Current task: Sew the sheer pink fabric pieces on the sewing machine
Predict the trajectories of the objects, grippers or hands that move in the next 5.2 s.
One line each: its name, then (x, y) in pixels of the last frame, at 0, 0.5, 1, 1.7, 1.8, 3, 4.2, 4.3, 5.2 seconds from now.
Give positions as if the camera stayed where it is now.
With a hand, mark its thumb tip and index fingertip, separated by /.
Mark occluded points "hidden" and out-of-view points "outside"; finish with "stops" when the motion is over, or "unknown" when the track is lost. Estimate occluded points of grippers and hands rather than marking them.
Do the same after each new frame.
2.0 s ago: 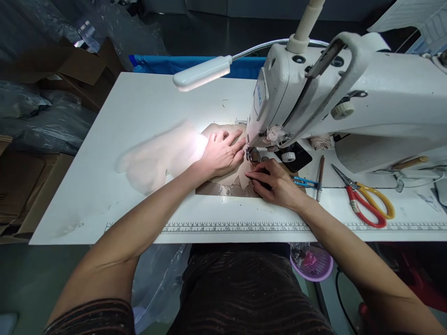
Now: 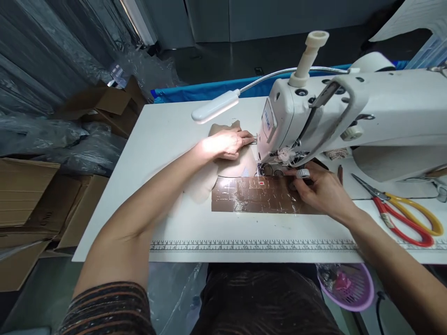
beige fabric piece: (232, 151) (230, 162) (228, 162) (235, 152) (235, 150) (234, 146) (234, 144) (234, 145) (223, 144)
right hand: (298, 179)/(289, 183) (293, 187)/(285, 182) (293, 187)/(284, 183) (295, 187)/(285, 184) (295, 187)/(285, 184) (293, 191)/(283, 181) (297, 186)/(300, 166) (290, 191)/(288, 174) (279, 199)/(270, 189)

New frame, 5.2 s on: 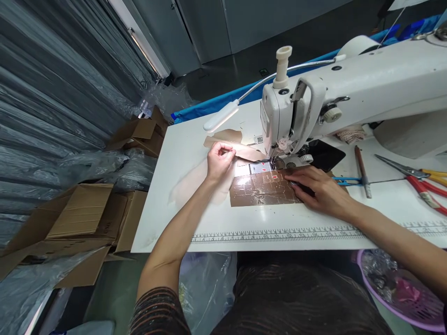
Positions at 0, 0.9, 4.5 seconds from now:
beige fabric piece: (233, 146) (232, 146) (245, 136)
left hand: (234, 153)/(230, 152) (230, 154)/(230, 153) (175, 191)/(166, 183)
right hand: (294, 189)/(283, 180) (294, 188)/(283, 179) (277, 218)/(258, 213)

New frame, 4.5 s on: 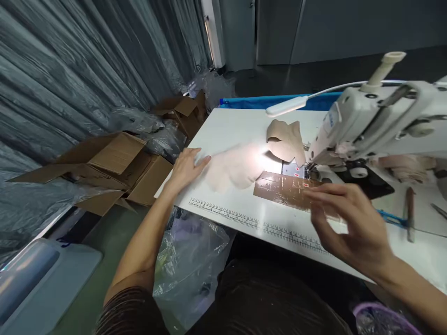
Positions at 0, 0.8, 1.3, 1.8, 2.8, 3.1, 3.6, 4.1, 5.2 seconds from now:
sheer pink fabric piece: hidden hidden hidden (243, 155) (308, 226) (301, 207) (298, 231) (297, 189) (291, 181)
left hand: (210, 158)/(202, 151) (237, 162)/(238, 148) (219, 142)/(219, 143) (223, 145)/(225, 146) (241, 157)/(244, 154) (239, 150)/(244, 146) (301, 213)/(301, 214) (297, 176)/(285, 177) (277, 155)/(272, 160)
right hand: (308, 210)/(298, 194) (265, 157)/(266, 151) (264, 159)/(262, 149) (260, 163)/(256, 153) (290, 201)/(286, 200) (296, 212)/(284, 198) (296, 228)/(298, 231) (306, 182)/(307, 185) (319, 164)/(317, 178)

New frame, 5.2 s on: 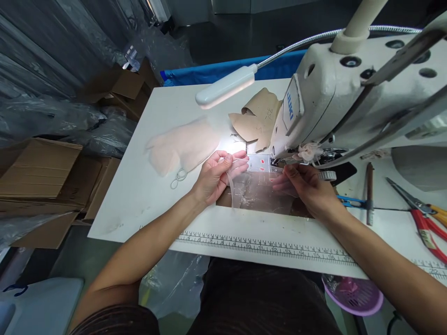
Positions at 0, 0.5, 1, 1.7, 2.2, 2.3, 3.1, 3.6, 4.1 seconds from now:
sheer pink fabric piece: (255, 189) (280, 207) (275, 327) (281, 200) (286, 195) (283, 194) (254, 185) stops
left hand: (235, 156)/(230, 164) (290, 249)/(294, 248) (256, 287)/(259, 293) (285, 268)/(283, 223) (309, 316)/(311, 299) (288, 259)/(290, 246) (257, 173)/(250, 159) (259, 183)/(257, 171) (257, 212)/(258, 213)
right hand: (282, 165)/(283, 177) (278, 214)/(276, 225) (301, 312)/(275, 307) (285, 172)/(289, 182) (289, 173)/(296, 184) (288, 182)/(295, 187) (276, 186)/(265, 175) (276, 189)/(264, 178) (285, 187)/(269, 176)

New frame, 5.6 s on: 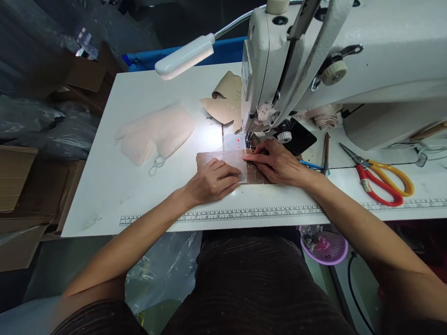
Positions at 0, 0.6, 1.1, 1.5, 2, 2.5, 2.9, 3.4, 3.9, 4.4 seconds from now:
left hand: (240, 184)/(239, 183) (239, 183)/(239, 182) (238, 178)/(235, 166) (241, 161)/(242, 154) (240, 158)/(245, 145) (239, 162)/(244, 147) (243, 167)/(242, 155) (239, 181)/(239, 181) stops
right hand: (256, 164)/(243, 161) (258, 169)/(244, 168) (256, 171)/(243, 169) (257, 169)/(244, 169) (257, 165)/(245, 162) (262, 158)/(250, 153) (259, 161)/(246, 154) (262, 160)/(248, 154) (259, 160)/(246, 153) (259, 167)/(245, 167)

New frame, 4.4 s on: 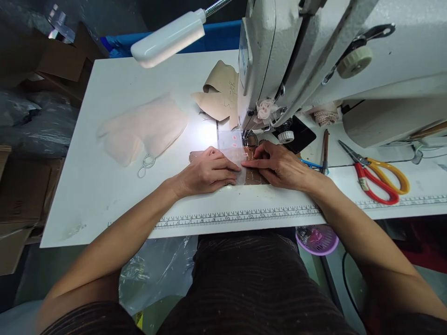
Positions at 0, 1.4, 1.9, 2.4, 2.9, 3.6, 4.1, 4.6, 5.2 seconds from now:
left hand: (235, 182)/(235, 183) (239, 163)/(244, 147) (239, 162)/(243, 148) (240, 163)/(242, 148) (239, 162)/(241, 145) (239, 160)/(240, 152) (239, 158)/(239, 145) (229, 140)/(229, 132) (241, 168)/(241, 169)
right hand: (257, 167)/(242, 167) (256, 164)/(242, 165) (256, 165)/(242, 166) (256, 165)/(242, 165) (257, 164)/(242, 165) (254, 162)/(244, 153) (267, 152)/(255, 150) (257, 163)/(242, 158) (266, 154)/(254, 157)

